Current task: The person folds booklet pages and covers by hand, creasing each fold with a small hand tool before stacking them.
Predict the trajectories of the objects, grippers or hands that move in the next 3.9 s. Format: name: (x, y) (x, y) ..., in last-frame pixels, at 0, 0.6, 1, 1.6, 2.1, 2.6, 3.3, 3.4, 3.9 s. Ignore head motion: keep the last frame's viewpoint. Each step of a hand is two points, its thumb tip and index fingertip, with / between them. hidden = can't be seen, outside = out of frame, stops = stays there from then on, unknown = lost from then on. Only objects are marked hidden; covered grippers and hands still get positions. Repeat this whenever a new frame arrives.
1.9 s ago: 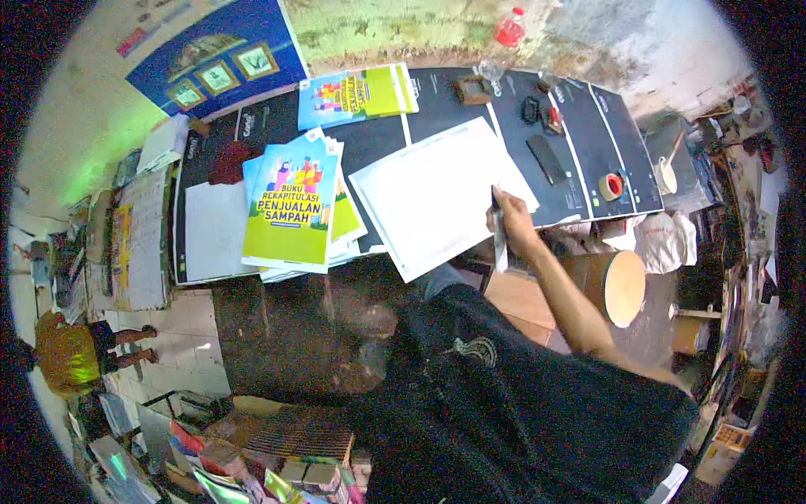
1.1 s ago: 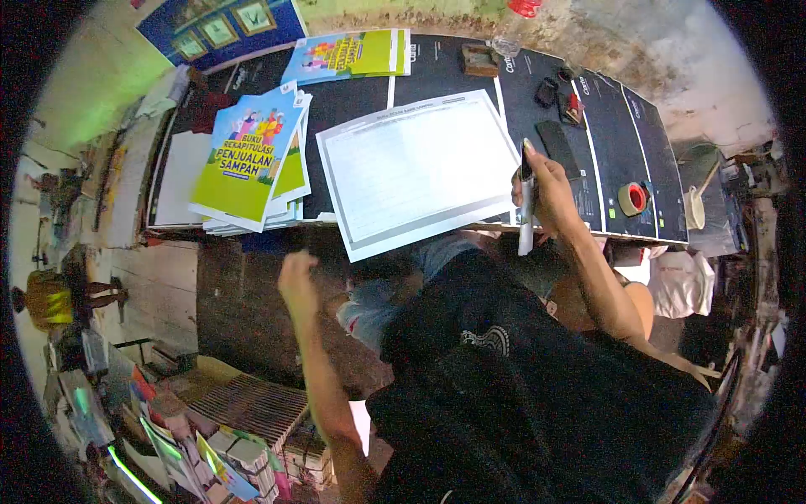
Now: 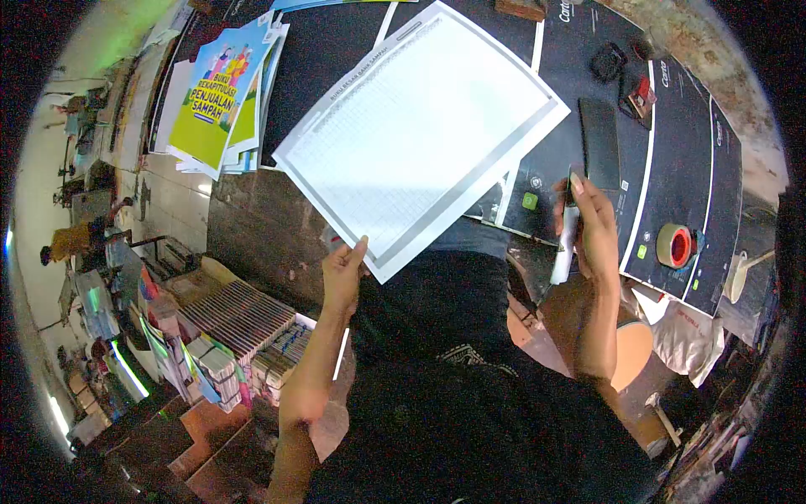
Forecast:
blue and green booklet with white form pages: (418, 139) (459, 144) (428, 130) (434, 137) stops
flat metal hand tool with pale handle: (568, 227) (560, 182) (500, 104) (469, 86) (433, 158) (431, 158) (431, 157) (429, 158) (434, 179)
left hand: (368, 242)/(373, 249) (370, 155)/(347, 140) (382, 170)/(354, 131) (407, 158)/(383, 117) (406, 164)/(394, 129) (407, 166)/(394, 129) (406, 168)/(393, 130) (407, 168)/(393, 129) (405, 175)/(395, 131)
right hand: (576, 181)/(559, 191) (546, 135)/(550, 148) (475, 85)/(486, 95) (450, 72)/(458, 77) (413, 139)/(426, 142) (414, 137)/(425, 140) (410, 140)/(423, 144) (410, 141)/(422, 149) (414, 141)/(425, 160)

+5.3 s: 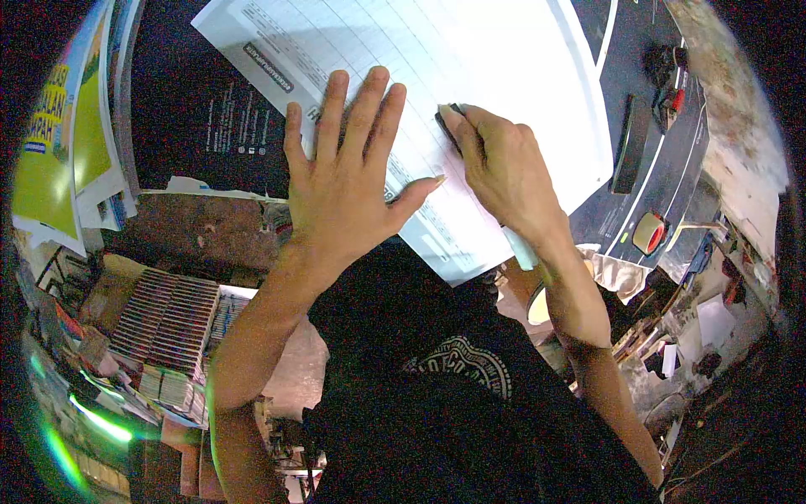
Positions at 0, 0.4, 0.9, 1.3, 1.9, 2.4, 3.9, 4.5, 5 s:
blue and green booklet with white form pages: (431, 78) (430, 78) (430, 77) (429, 80) (452, 118) (476, 153) (444, 101) hidden hidden
flat metal hand tool with pale handle: (486, 186) (485, 186) (486, 181) (483, 176) (582, 249) (542, 213) (492, 188) (499, 173) (495, 183)
right hand: (449, 117)/(456, 130) (451, 120)/(457, 132) (447, 124)/(454, 124) (444, 136)/(452, 128) (599, 193)/(578, 210) (525, 204)/(529, 166) (475, 195)/(464, 153) (488, 190)/(469, 146) (480, 192)/(466, 150)

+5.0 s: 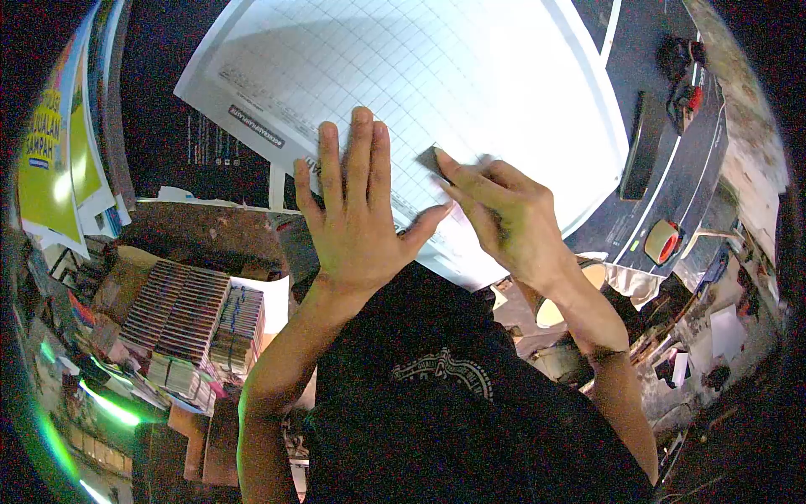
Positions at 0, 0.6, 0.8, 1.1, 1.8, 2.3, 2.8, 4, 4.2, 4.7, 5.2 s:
blue and green booklet with white form pages: hidden hidden hidden (414, 104) (412, 106) (411, 103) (411, 100) (414, 102) (414, 103) (414, 104) (425, 140)
flat metal hand tool with pale handle: (476, 189) (474, 189) (472, 195) (472, 191) (490, 175) (487, 165) (486, 174) (469, 194) (469, 188) (465, 191) (454, 230)
right hand: (460, 199)/(442, 153) (459, 202)/(446, 151) (456, 210)/(443, 159) (456, 204)/(439, 154) (480, 189)/(453, 155) (477, 184)/(444, 153) (478, 190)/(444, 156) (454, 202)/(451, 157) (447, 196)/(458, 168) (456, 202)/(469, 175) (463, 186)/(471, 168)

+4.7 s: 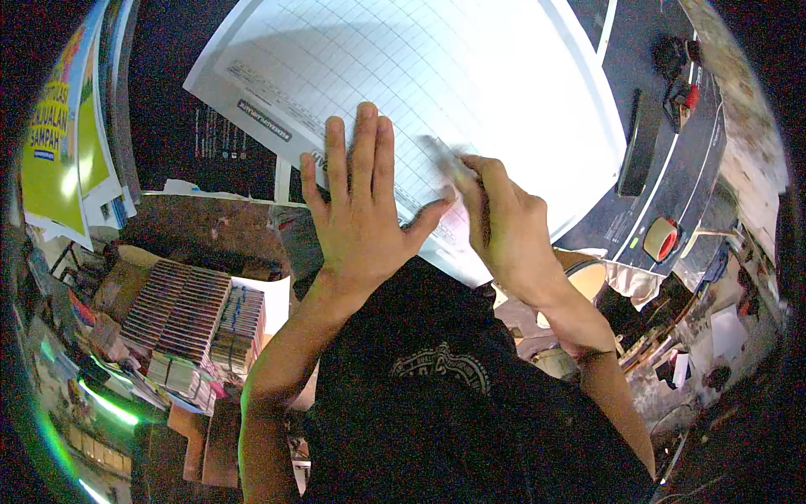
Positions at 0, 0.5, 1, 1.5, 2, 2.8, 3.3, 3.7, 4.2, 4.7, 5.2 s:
blue and green booklet with white form pages: (416, 98) (426, 133) (422, 143) (422, 143) (462, 120) hidden hidden hidden hidden hidden hidden
flat metal hand tool with pale handle: (466, 183) (468, 168) (460, 164) (489, 146) (677, 362) (654, 304) stops
left hand: (444, 200)/(378, 120) (444, 207)/(384, 129) (434, 208)/(379, 134) (440, 212)/(376, 136) (394, 239)/(431, 190) unknown
right hand: (457, 194)/(470, 168) (463, 179)/(472, 162) (454, 179)/(459, 160) (518, 146)/(522, 124) (699, 314)/(690, 304) (726, 289)/(735, 285) unknown

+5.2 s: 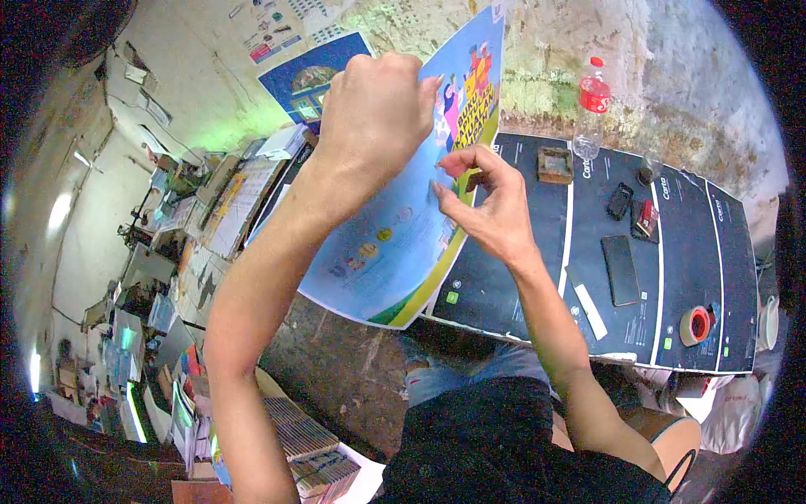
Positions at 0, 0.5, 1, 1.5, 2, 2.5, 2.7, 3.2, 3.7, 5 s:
blue and green booklet with white form pages: (413, 189) (414, 206) (405, 206) (416, 200) (413, 203) (465, 207) (467, 215) (457, 225) (409, 206) (406, 231)
left hand: (435, 81)/(408, 84) (441, 110)/(417, 102) (425, 109)/(402, 106) (430, 91)/(402, 97) (400, 107)/(378, 120) (404, 144)/(388, 158) (405, 149)/(388, 165) (419, 199)/(403, 196) (313, 204)/(307, 201) (321, 246)/(311, 242)
right hand: (437, 192)/(447, 167) (440, 205)/(445, 183) (440, 201)/(446, 182) (438, 178)/(458, 165) (439, 198)/(455, 179) (431, 225)/(444, 214) (432, 232)/(441, 226) (439, 282)/(435, 265) (561, 147)/(573, 152) (513, 213)/(510, 216)

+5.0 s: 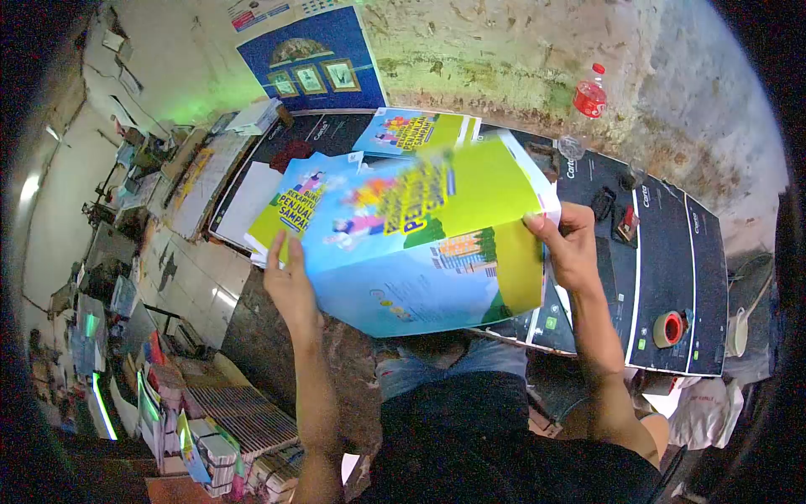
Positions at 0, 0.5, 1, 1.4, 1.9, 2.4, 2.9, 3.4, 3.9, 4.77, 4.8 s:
blue and green booklet with white form pages: (422, 239) (516, 327) (456, 129) (405, 137) (412, 141) (412, 141) (412, 141) (412, 141) (412, 141) hidden hidden
blue and green booklet: (296, 202) (296, 202) (296, 202) (296, 202) (304, 207) (331, 212) (460, 259) (453, 255) (467, 249) (488, 210) (498, 197)
left hand: (300, 239)/(287, 233) (485, 356)/(485, 293) (432, 146)/(427, 137) (397, 173)/(404, 153) (294, 211)/(264, 212) (298, 220)/(278, 220) (406, 260)/(385, 229) (404, 258)/(357, 219) (415, 278)/(404, 257) (412, 156)/(371, 143) (400, 149)/(360, 138)
right hand: (525, 219)/(518, 220) (569, 291)/(570, 286) (656, 196)/(648, 188) (623, 192)/(617, 195) (632, 222)/(623, 219) (450, 222)/(462, 187) (544, 276)/(543, 272) (534, 277)/(532, 268) (523, 265)/(561, 215) (523, 237)/(520, 231) (535, 226)/(532, 220)

